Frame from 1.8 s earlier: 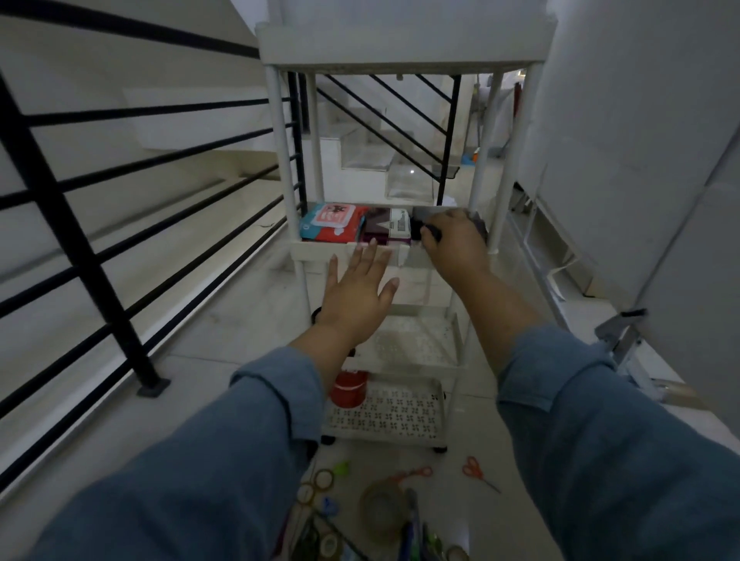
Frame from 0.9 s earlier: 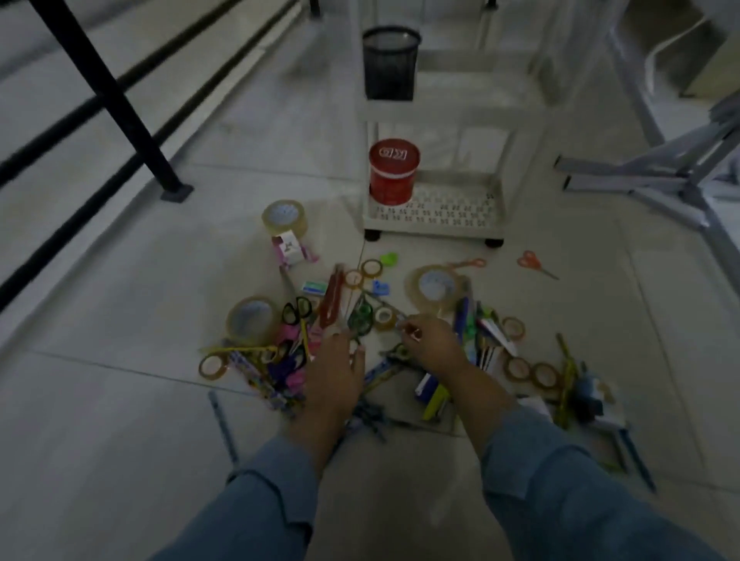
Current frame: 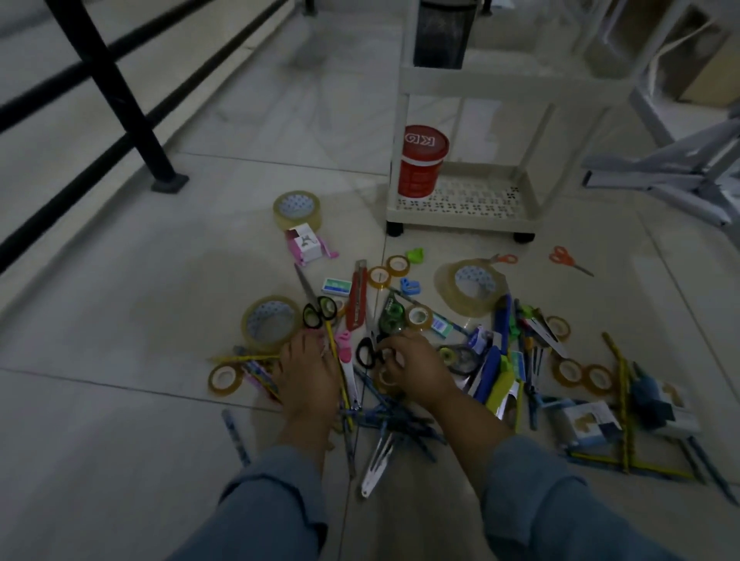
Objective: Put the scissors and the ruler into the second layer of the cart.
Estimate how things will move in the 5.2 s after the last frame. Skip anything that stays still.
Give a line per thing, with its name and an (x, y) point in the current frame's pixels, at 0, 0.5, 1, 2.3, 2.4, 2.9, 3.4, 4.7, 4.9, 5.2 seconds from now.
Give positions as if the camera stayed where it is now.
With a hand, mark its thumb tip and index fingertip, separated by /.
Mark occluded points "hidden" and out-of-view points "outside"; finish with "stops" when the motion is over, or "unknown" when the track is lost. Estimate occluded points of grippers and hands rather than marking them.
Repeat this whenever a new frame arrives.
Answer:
black-handled scissors: (372, 347) (369, 344) (382, 339) (405, 311) (407, 313) (406, 319) (402, 306) outside outside outside
red utility knife: (357, 296) (357, 296) (359, 280) (412, 301) (414, 303) (412, 302) (407, 291) outside outside outside
black and yellow scissors: (314, 303) (314, 303) (314, 303) (303, 280) (306, 287) (329, 289) (394, 296) outside outside outside
left hand: (324, 350)/(316, 339) (335, 312)/(334, 301) (360, 300)/(359, 280) (341, 300)/(330, 279) (353, 305)/(333, 302) (337, 303)/(327, 298) (389, 271)/(412, 289) outside outside outside
right hand: (386, 354)/(379, 349) (373, 324)/(387, 326) (376, 348)/(397, 337) (392, 305)/(389, 308) (395, 309)/(392, 311) (391, 314)/(391, 309) (392, 289)/(390, 282) outside outside outside

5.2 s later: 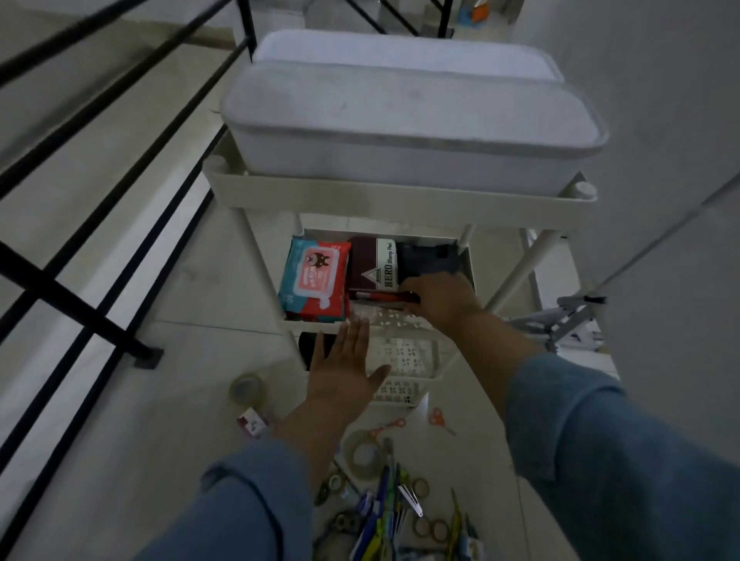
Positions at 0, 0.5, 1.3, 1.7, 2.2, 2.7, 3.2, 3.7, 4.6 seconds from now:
black-handled scissors: (399, 297) (406, 316) (419, 319) (425, 313) (425, 313) hidden hidden hidden hidden
red utility knife: (385, 297) (389, 319) (390, 319) (387, 322) (387, 322) hidden hidden hidden hidden
black and yellow scissors: (397, 297) (404, 316) (417, 319) (429, 310) (429, 310) hidden hidden hidden hidden
blue and black scissors: hidden hidden hidden hidden hidden outside hidden hidden (289, 502)
left hand: (385, 357)/(363, 311) (379, 359)/(362, 316) (383, 361)/(363, 317) (337, 382)/(331, 346) outside/(197, 528) outside (271, 538)/(272, 525) (266, 529)/(260, 518) (289, 503)/(283, 506)
right hand: (403, 298)/(398, 285) (407, 318)/(404, 306) (442, 316)/(425, 297) (408, 374)/(393, 348) (302, 554)/(299, 529) outside (309, 549)/(307, 530) (328, 546)/(327, 525) (336, 505)/(334, 494)

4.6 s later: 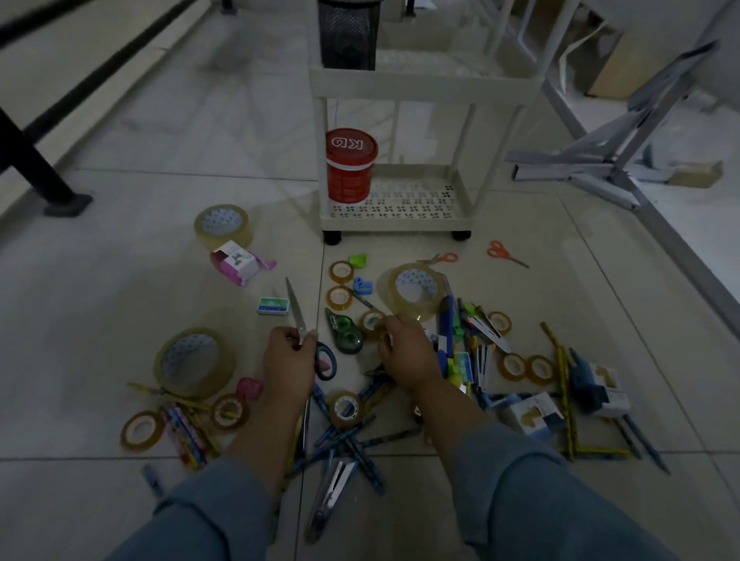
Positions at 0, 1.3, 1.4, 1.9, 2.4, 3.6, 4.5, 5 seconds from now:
blue and black scissors: (308, 339) (380, 315) (377, 312) (341, 298) (355, 309) (407, 304) (385, 328) (394, 335)
small orange scissors: (443, 258) (450, 274) (442, 268) (372, 285) (371, 287) (417, 293) (396, 314) (396, 328)
small orange scissors: (503, 252) (503, 252) (503, 252) (503, 252) (503, 252) (502, 253) (422, 269) (407, 323)
left hand: (310, 327)/(300, 336) (385, 302)/(383, 311) (383, 298)/(381, 311) (347, 269)/(336, 270) (365, 287)/(360, 289) (411, 278)/(414, 282) (391, 301)/(394, 303) (400, 307)/(407, 312)
right hand: (385, 334)/(378, 326) (457, 272)/(461, 272) (467, 268)/(468, 269) (407, 292)/(402, 284) (371, 286)/(367, 283) (510, 273)/(516, 254) (450, 269)/(441, 268) (443, 276)/(465, 291)

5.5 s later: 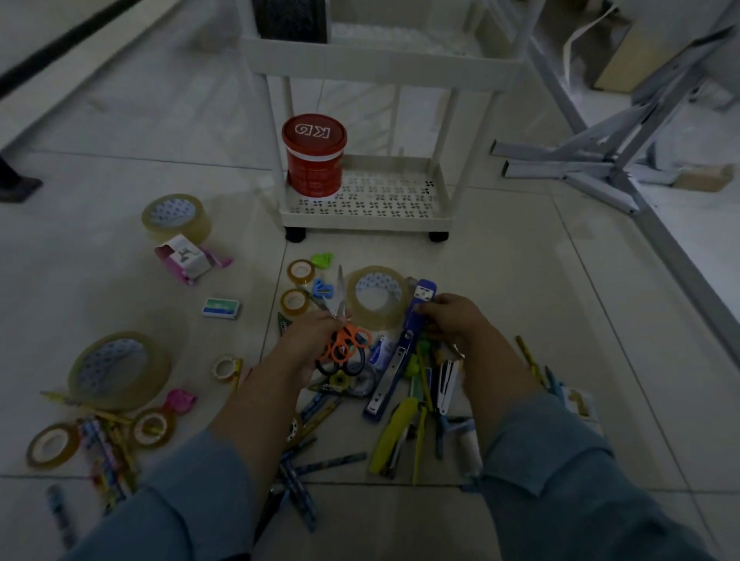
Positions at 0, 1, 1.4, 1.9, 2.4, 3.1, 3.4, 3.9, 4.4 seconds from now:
blue and black scissors: (341, 353) (306, 325) (314, 343) (299, 353) (282, 345) outside hidden hidden hidden
small orange scissors: (343, 340) (308, 327) (316, 339) (297, 346) (284, 347) outside hidden hidden hidden
small orange scissors: (354, 335) (317, 319) (323, 333) (283, 344) (250, 342) hidden hidden hidden hidden
long blue stapler: (401, 347) (358, 383) stops
gray and green utility knife: (417, 320) (417, 320) (417, 320) (414, 325) (436, 302) (506, 7) hidden outside outside
left hand: (341, 318)/(348, 324) (303, 306)/(309, 305) (311, 314)/(317, 313) (294, 321)/(304, 322) (282, 320)/(289, 324) outside unknown
right hand: (415, 308)/(419, 310) (427, 318)/(431, 322) (419, 324)/(431, 323) (414, 346)/(424, 342) (430, 322)/(446, 316) (509, 41)/(480, 75) unknown

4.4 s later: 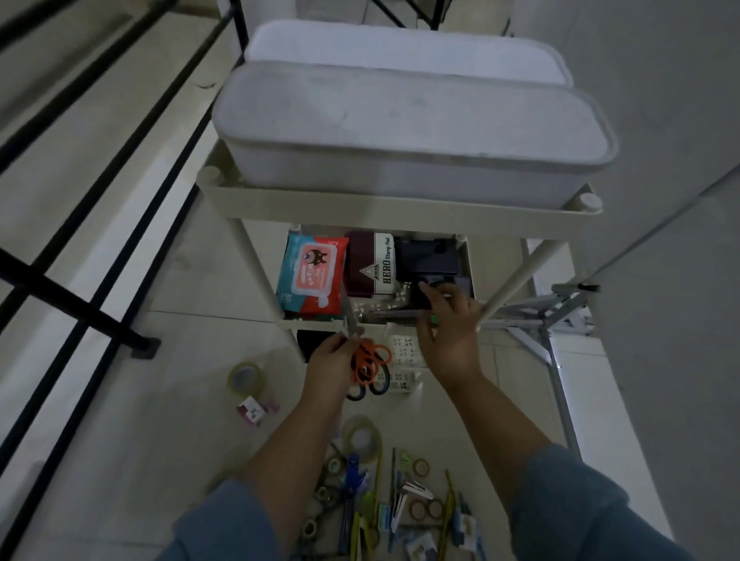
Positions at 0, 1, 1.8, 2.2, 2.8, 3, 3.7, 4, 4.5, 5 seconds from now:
blue and black scissors: (364, 370) (405, 309) (407, 308) (418, 310) (409, 313) (409, 313) (426, 285) stops
small orange scissors: (364, 362) (362, 339) (379, 346) (404, 342) (371, 342) (372, 342) (368, 296) (375, 293) (381, 298) hidden
small orange scissors: (371, 354) (368, 333) (386, 340) (411, 333) (378, 336) (377, 336) (369, 291) (379, 290) (389, 294) (393, 296)
gray and green utility knife: (402, 313) hidden hidden hidden hidden hidden (417, 321) stops
left hand: (356, 334)/(369, 337) (356, 309)/(368, 316) (369, 317)/(385, 321) (398, 313)/(412, 314) (359, 312)/(372, 313) (359, 312)/(375, 315) (368, 263)/(381, 264) (371, 270)/(372, 259) (375, 277)/(376, 270) (348, 253)/(352, 254)
right hand: (419, 312)/(419, 292) (440, 300)/(424, 289) (425, 293)/(431, 293) (433, 313)/(418, 301) (428, 322)/(420, 300) (431, 322)/(421, 295) (455, 290)/(441, 277) (453, 295)/(442, 271) stops

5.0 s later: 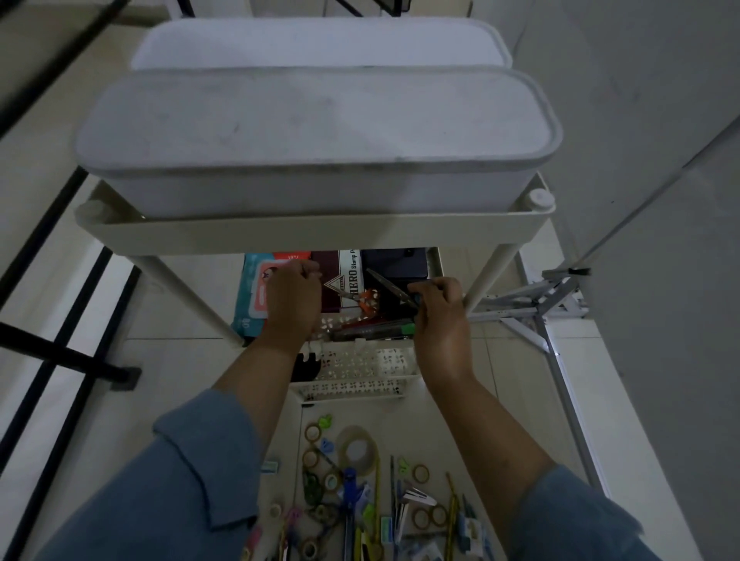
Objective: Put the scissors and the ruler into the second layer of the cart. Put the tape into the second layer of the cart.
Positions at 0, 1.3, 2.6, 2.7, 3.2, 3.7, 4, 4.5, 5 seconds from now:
black-handled scissors: (399, 291) (390, 287) (384, 312) (384, 313) (383, 316) (371, 323) (371, 323) hidden hidden
blue and black scissors: (395, 289) (390, 286) (384, 312) (384, 313) (383, 315) (377, 322) (377, 322) hidden hidden
left hand: (309, 267)/(315, 266) (365, 331)/(368, 308) (360, 335)/(367, 315) (361, 336)/(365, 316) (356, 326)/(353, 304) (320, 401)/(319, 373) (263, 510)/(267, 478) (292, 539)/(293, 515) (288, 472)/(283, 457)
right hand: (426, 306)/(413, 282) (417, 274)/(395, 264) (402, 302)/(392, 295) (402, 300)/(395, 285) (400, 304)/(393, 302) (368, 404)/(359, 389) (323, 520)/(320, 501) (320, 528)/(320, 516) (367, 456)/(372, 444)

